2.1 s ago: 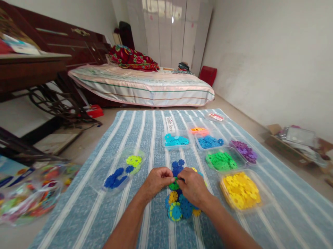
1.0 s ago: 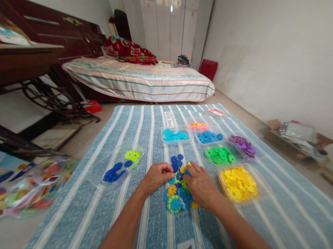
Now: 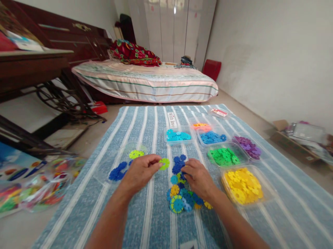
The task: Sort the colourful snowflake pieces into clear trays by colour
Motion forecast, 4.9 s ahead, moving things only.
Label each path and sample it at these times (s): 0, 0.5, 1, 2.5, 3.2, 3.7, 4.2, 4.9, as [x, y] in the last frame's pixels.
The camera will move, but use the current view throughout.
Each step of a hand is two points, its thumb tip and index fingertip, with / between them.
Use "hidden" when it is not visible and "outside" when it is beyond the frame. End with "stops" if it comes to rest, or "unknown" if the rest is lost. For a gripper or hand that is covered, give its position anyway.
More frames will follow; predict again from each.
lime snowflake piece: [164, 164] [132, 165] [131, 167] hidden hidden hidden hidden hidden
lime snowflake piece: [181, 178] [181, 178] [180, 178] [131, 165] hidden hidden hidden hidden
left hand: [162, 165]/[162, 166] [129, 158]/[128, 156] [175, 177]/[177, 178] [126, 157]/[125, 155] [128, 169]/[128, 167] [129, 170]/[127, 169] [130, 171]/[126, 169] [128, 169]/[132, 165]
right hand: [186, 175]/[179, 173] [185, 182]/[181, 174] [185, 184]/[182, 175] [189, 177]/[186, 178] stops

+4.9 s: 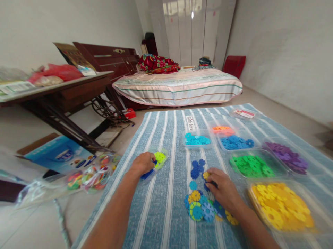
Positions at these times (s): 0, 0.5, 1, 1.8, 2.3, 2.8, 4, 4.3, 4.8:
dark blue snowflake piece: hidden hidden hidden hidden [164, 167] [146, 165] hidden hidden hidden
dark blue snowflake piece: hidden hidden hidden [195, 174] [195, 174] [195, 174] [194, 172] [177, 164] [148, 167]
left hand: [152, 167]/[155, 164] [148, 170]/[150, 169] [150, 169]/[153, 170] [181, 182]/[183, 181] [164, 171]/[167, 166] [140, 165]/[145, 164] [192, 174]/[190, 175] [177, 164]/[175, 169] [143, 171]/[142, 173]
right hand: [209, 183]/[207, 185] [209, 183]/[207, 185] [209, 184]/[207, 185] [207, 182]/[208, 187] [211, 180]/[207, 180] [216, 175]/[212, 176] [216, 175]/[212, 175] [216, 175]/[213, 176] [215, 176]/[213, 177]

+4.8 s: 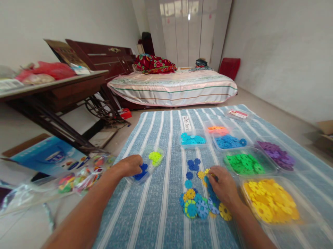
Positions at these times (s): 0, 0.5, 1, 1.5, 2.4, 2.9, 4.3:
dark blue snowflake piece: [190, 163] [190, 163] [191, 161] [192, 164] [144, 155] hidden hidden
left hand: [138, 172]/[138, 174] [158, 158]/[157, 162] [192, 166]/[190, 163] [192, 170]/[192, 164] [148, 160]/[147, 161] [139, 162]/[138, 161] [197, 162]/[197, 162]

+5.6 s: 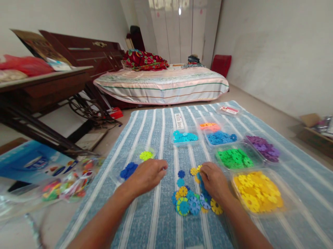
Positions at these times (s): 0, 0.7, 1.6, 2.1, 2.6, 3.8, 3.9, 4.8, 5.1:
dark blue snowflake piece: [181, 174] [191, 172] [182, 170] [129, 167] hidden hidden hidden hidden hidden
left hand: [164, 172]/[165, 175] [183, 175]/[185, 175] [179, 172]/[179, 173] [124, 168]/[129, 170] [157, 171]/[156, 177] [184, 190]/[185, 190] [183, 187]/[184, 189] unknown
right hand: [202, 171]/[200, 174] [198, 173]/[196, 172] [204, 171]/[201, 171] [204, 172]/[201, 170] [207, 170]/[202, 167] [205, 171]/[202, 170] stops

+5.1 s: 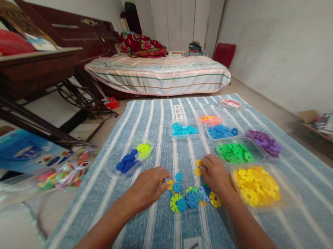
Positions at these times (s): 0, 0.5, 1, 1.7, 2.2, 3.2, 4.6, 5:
light blue snowflake piece: [177, 187] [177, 180] [170, 164] [167, 166] [167, 166] [167, 166] hidden hidden
dark blue snowflake piece: hidden [176, 183] [176, 183] [163, 174] hidden hidden hidden hidden
light blue snowflake piece: [179, 177] [179, 177] [179, 177] [179, 177] [179, 177] [180, 177] [177, 152] hidden
left hand: [165, 183]/[166, 185] [173, 185]/[172, 186] [170, 169]/[170, 167] [162, 172]/[159, 178] [122, 159]/[123, 161] [175, 181]/[176, 178] [176, 150]/[175, 150] [193, 153]/[194, 154]
right hand: [203, 166]/[201, 165] [204, 166]/[201, 165] [203, 166]/[201, 165] [203, 166]/[201, 165] [203, 166]/[200, 165] [207, 160]/[202, 157] [208, 159]/[204, 157] [211, 158]/[206, 155]

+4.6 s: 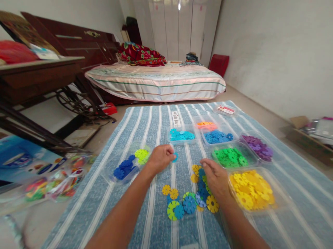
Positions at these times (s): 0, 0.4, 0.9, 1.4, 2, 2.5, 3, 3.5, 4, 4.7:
light blue snowflake piece: hidden hidden [202, 166] [180, 135] hidden hidden hidden hidden hidden hidden
yellow snowflake piece: [195, 178] [195, 178] [195, 178] [195, 178] [195, 178] [195, 178] [195, 178] [194, 174] [195, 170] [197, 171]
left hand: [174, 155]/[173, 155] [191, 158]/[191, 159] [199, 173]/[202, 175] [185, 141]/[186, 141] [198, 179]/[201, 178] [193, 177]/[195, 177] [189, 162]/[188, 161] [195, 180]/[195, 169] [191, 174]/[192, 172] [192, 175]/[192, 173]

